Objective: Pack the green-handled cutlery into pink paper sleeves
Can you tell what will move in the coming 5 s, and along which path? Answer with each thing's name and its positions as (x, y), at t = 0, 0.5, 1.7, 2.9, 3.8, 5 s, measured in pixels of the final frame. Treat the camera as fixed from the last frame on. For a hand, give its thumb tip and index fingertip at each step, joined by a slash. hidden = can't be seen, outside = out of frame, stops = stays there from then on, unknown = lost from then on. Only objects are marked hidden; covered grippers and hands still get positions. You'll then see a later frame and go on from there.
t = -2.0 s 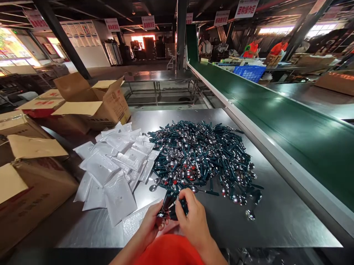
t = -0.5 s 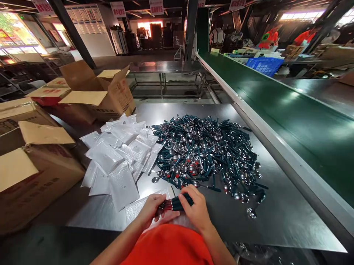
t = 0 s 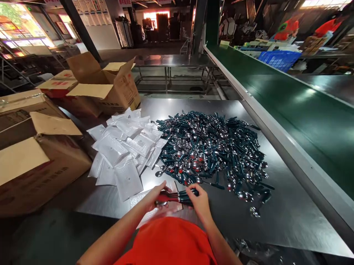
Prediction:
bunch of green-handled spoons: (177, 197) (195, 204) (181, 189) hidden hidden hidden
pale pink padded sleeve: (160, 209) (159, 205) (181, 190) hidden (183, 194) (185, 197)
left hand: (170, 183)/(171, 194) (173, 202)/(174, 202) (179, 195)/(184, 171) unknown
right hand: (187, 189)/(188, 191) (205, 197)/(207, 203) (200, 194)/(215, 167) unknown

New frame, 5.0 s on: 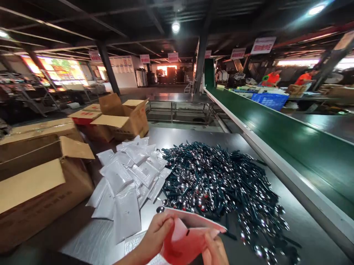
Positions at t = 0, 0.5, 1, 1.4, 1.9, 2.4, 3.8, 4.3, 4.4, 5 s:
pale pink padded sleeve: (188, 236) (188, 234) (187, 233) (190, 233) (176, 225) (188, 233) (189, 230) (190, 212) (172, 208) (122, 169)
left hand: (173, 219)/(177, 231) (188, 192)/(191, 196) (179, 216)/(192, 214) (185, 223)/(195, 214) (168, 205)/(176, 202) (176, 210)/(178, 227) (172, 215)/(170, 195) (177, 230)/(180, 213) (165, 204)/(167, 198) (144, 218)/(144, 203)

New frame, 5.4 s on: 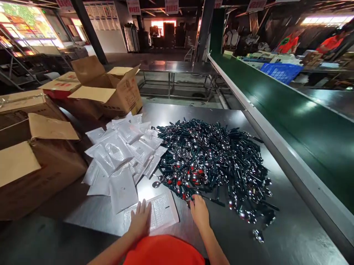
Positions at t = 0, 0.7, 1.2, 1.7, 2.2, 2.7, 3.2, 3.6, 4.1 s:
bunch of green-handled spoons: hidden (185, 189) (189, 194) (186, 200) (181, 210) (175, 209) (176, 210) (174, 211) (169, 212)
left hand: (143, 223)/(149, 204) (144, 227)/(149, 203) (145, 226)/(150, 203) (154, 215)/(156, 202) (172, 186)/(172, 189) (168, 184)/(166, 179) (167, 184)/(168, 181) (165, 183)/(166, 180) (164, 178)/(166, 180)
right hand: (193, 201)/(191, 197) (184, 189)/(187, 186) (188, 196)/(187, 191) unknown

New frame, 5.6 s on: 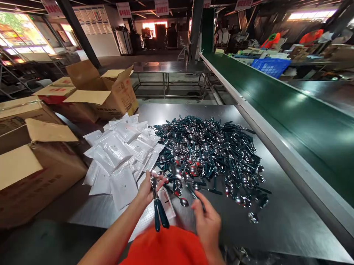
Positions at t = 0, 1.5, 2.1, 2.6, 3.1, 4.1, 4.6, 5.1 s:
bunch of green-handled spoons: (158, 204) hidden (159, 210) (163, 204) (165, 200) (145, 220) (160, 201) (164, 203)
right hand: (196, 200)/(193, 195) (216, 197)/(213, 193) (183, 199)/(182, 202) (165, 206)/(166, 205) (169, 206)/(165, 199) (166, 190)/(168, 188) (181, 172)/(184, 177) (183, 182)/(189, 189)

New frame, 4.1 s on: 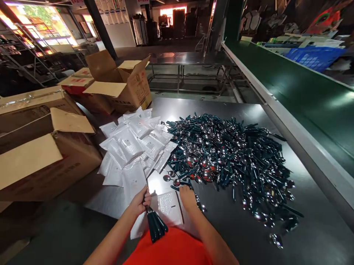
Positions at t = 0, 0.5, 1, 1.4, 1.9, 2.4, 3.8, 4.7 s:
bunch of green-handled spoons: (154, 220) (172, 207) (176, 210) (178, 204) (169, 200) (173, 211) (157, 213) hidden
left hand: (150, 183)/(147, 191) (172, 172)/(173, 180) (167, 174)/(173, 175) (170, 178)/(175, 179) (153, 164)/(159, 173) (163, 171)/(167, 179) (143, 182)/(143, 190) unknown
right hand: (176, 192)/(178, 189) (198, 180)/(200, 185) (200, 192)/(205, 199) (194, 194)/(196, 205) (225, 203)/(213, 197) (176, 213)/(170, 200) (192, 191)/(187, 187) (244, 217)/(235, 205)

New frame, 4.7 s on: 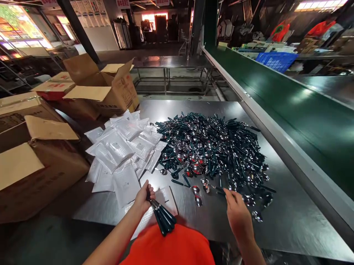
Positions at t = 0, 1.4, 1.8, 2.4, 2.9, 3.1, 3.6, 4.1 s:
bunch of green-handled spoons: hidden (173, 190) (175, 195) (177, 202) (167, 188) (170, 196) (176, 198) (177, 200)

